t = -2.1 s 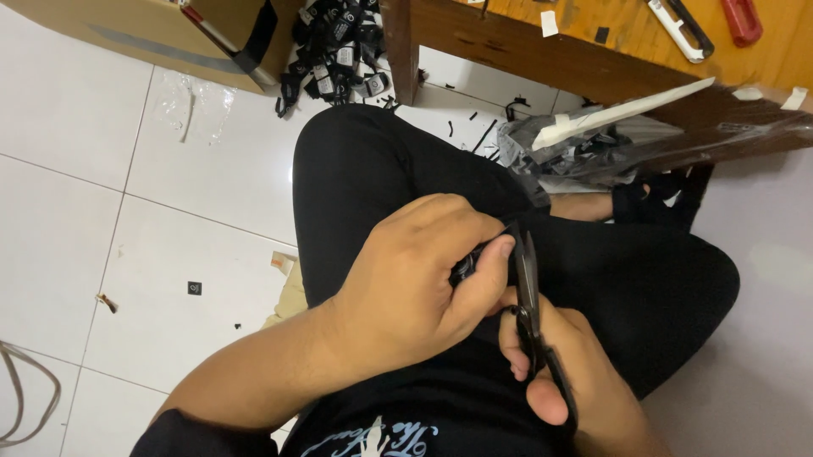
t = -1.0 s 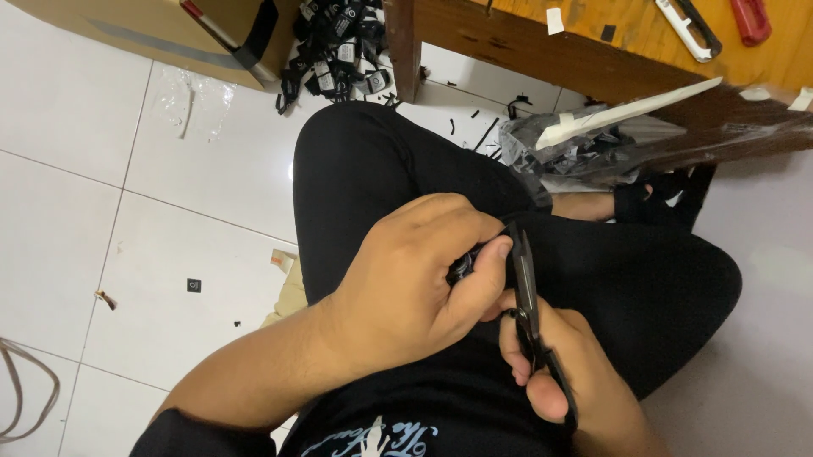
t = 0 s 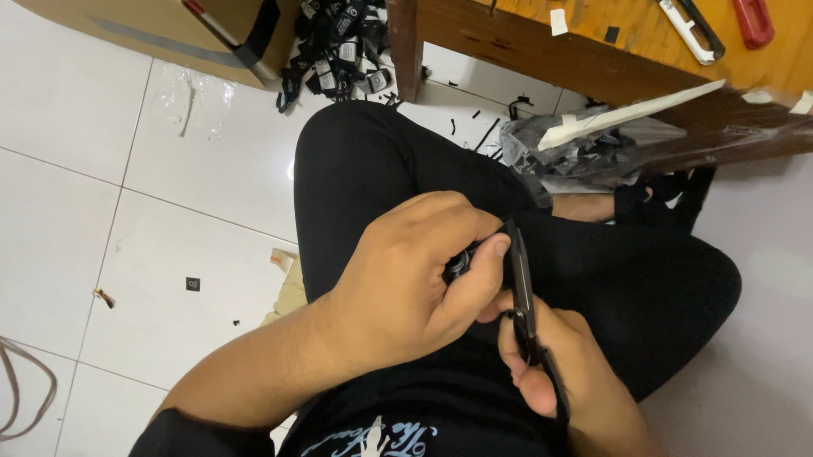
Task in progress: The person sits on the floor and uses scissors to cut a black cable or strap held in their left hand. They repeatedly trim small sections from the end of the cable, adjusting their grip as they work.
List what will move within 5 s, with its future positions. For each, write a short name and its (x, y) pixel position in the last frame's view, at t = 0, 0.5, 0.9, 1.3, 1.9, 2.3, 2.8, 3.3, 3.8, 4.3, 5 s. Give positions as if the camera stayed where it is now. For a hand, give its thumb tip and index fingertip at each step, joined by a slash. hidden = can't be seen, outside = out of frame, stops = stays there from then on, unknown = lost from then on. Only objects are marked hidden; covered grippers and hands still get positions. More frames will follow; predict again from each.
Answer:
black-handled scissors: (528, 328) (539, 330) (544, 335) (625, 262) (679, 264) (679, 268) (672, 269) (675, 264) (724, 284) (640, 266) (620, 255)
bundled black printed label strap: (466, 260) (469, 266) (479, 271) (517, 277) (535, 268) (525, 269) (529, 269) (538, 266) (537, 272) (530, 267) (527, 243)
left hand: (498, 248)/(501, 249) (504, 261)/(508, 262) (516, 269)/(519, 269) (519, 283)/(551, 288) (545, 336)/(510, 321) (519, 283)/(527, 254) (539, 287)/(553, 242) (539, 285)/(546, 267) (531, 292)/(531, 289) (531, 266)/(528, 252) (529, 266)/(540, 224)
right hand: (547, 385)/(488, 300) (573, 412)/(486, 309) (588, 429)/(485, 313) (558, 283)/(568, 236) (564, 286)/(620, 229) (566, 290)/(621, 233) (563, 290)/(612, 233) (568, 288)/(615, 230) (595, 295)/(670, 241) (520, 299)/(592, 233) (518, 273)/(579, 223)

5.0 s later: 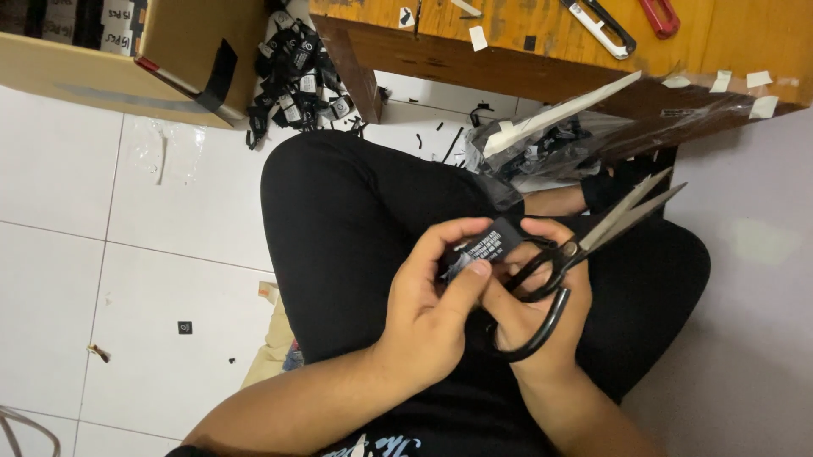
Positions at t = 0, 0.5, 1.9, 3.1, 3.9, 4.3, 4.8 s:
black-handled scissors: (569, 250) (606, 270) (507, 308) (604, 272) (495, 307) stops
bundled black printed label strap: (480, 250) (468, 273) (438, 271) (455, 285) (428, 258) (424, 262) (423, 267)
left hand: (481, 271)/(486, 231) (475, 279)/(479, 274) (464, 277)/(472, 264) (484, 295)/(487, 280) (463, 260)/(466, 243) (462, 262)/(462, 244) (462, 264)/(459, 246)
right hand: (480, 278)/(528, 225) (505, 296)/(559, 240) (480, 367)/(479, 269) (518, 299)/(559, 220) (498, 384)/(466, 267) (488, 383)/(463, 262) (489, 376)/(461, 266)

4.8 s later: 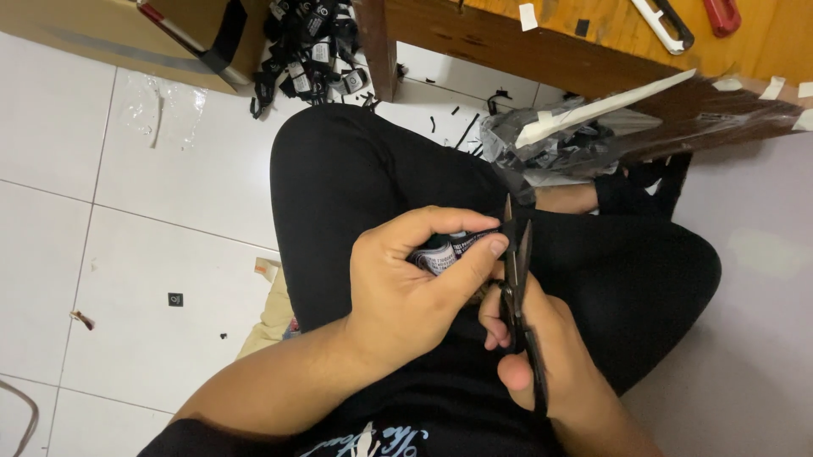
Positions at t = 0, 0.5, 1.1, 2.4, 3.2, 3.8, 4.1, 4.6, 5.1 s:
left hand: (492, 252)/(490, 233) (496, 250)/(484, 223) (491, 250)/(480, 219) (485, 250)/(477, 222) stops
right hand: (516, 369)/(479, 255) (518, 369)/(476, 259) (512, 362)/(470, 271) (493, 354)/(468, 287) (513, 377)/(468, 282) (515, 382)/(468, 289) (511, 380)/(467, 286) (501, 370)/(466, 288) (519, 385)/(463, 290)

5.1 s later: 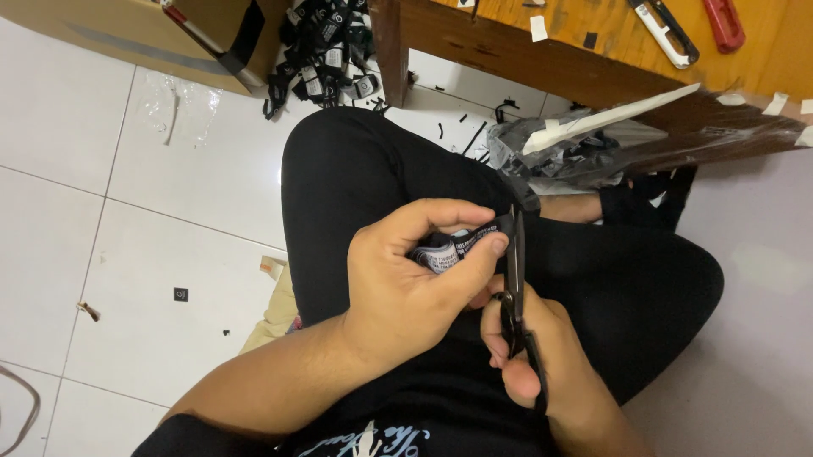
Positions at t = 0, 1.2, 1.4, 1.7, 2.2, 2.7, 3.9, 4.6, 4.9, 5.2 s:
black-handled scissors: (514, 302) (523, 304) (520, 303) (520, 301) (519, 301) (519, 303) (525, 294) (527, 298) (539, 296) (621, 260)
bundled black printed label strap: (451, 250) (457, 251) (457, 250) (456, 251) (455, 250) (456, 250) (456, 250) (459, 248) (457, 246) (507, 257)
left hand: (494, 246)/(486, 223) (500, 253)/(497, 234) (502, 252)/(499, 232) (503, 250)/(496, 230) (500, 252)/(495, 232) (500, 252)/(499, 232) (500, 251)/(494, 231) (500, 247)/(497, 235) (496, 247)/(494, 233) (486, 277)/(503, 282)
right hand: (530, 385)/(472, 291) (541, 385)/(480, 299) (538, 384)/(479, 297) (533, 374)/(479, 294) (520, 369)/(478, 292) (522, 371)/(481, 293) (520, 354)/(484, 293) (547, 385)/(479, 286) (538, 364)/(491, 288) (551, 277)/(566, 234)

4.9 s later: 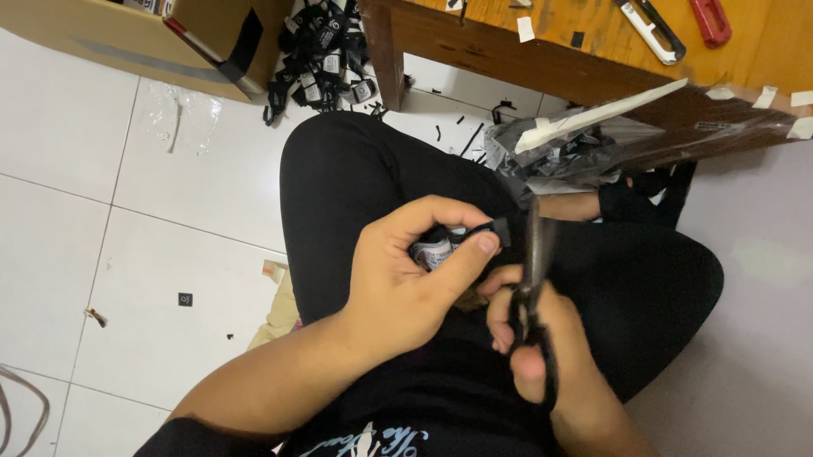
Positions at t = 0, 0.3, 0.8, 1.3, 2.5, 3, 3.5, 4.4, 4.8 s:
black-handled scissors: (530, 294) (611, 257) (639, 251) (644, 268) (522, 293) (513, 286) (507, 286) stops
bundled black printed label strap: (447, 246) (494, 257) (494, 261) (495, 266) (452, 246) (450, 246) (443, 245) stops
left hand: (485, 247)/(482, 233) (475, 277)/(491, 281) (504, 296)/(476, 292) (496, 286)/(519, 256) (493, 250)/(500, 232) (494, 242)/(494, 227) (483, 235)/(484, 221) (481, 231)/(478, 220) (480, 237)/(477, 222)
right hand: (527, 362)/(485, 288) (542, 276)/(557, 232) (539, 270)/(588, 219) (536, 286)/(594, 232) (526, 388)/(481, 261) (510, 369)/(472, 257) (510, 363)/(469, 264) (502, 359)/(467, 281) (526, 375)/(463, 287)

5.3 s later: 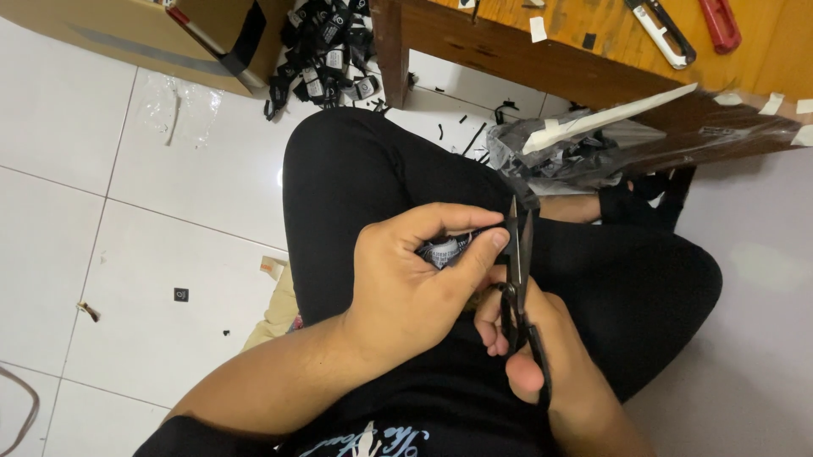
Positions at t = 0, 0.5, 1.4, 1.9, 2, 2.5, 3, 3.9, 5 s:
black-handled scissors: (517, 292) (514, 291) (539, 281) (621, 241) (617, 237) (646, 258) (626, 250) (639, 263) (548, 298)
bundled black printed label strap: (451, 249) (451, 248) (454, 246) (463, 258) (477, 264) (490, 276) (490, 271) (484, 267) (472, 250)
left hand: (493, 242)/(494, 228) (497, 243)/(495, 228) (498, 241)/(496, 223) (493, 264)/(510, 254) (496, 271)/(515, 273) (530, 316)/(514, 295) (498, 293)/(525, 244) (477, 288)/(506, 236) (508, 258)/(505, 239)
right hand: (533, 378)/(474, 271) (524, 362)/(474, 276) (551, 363)/(492, 269) (542, 264)/(565, 216) (533, 269)/(564, 212) (541, 277)/(600, 222) (531, 276)/(577, 219) (532, 279)/(590, 228) (566, 406)/(500, 261)

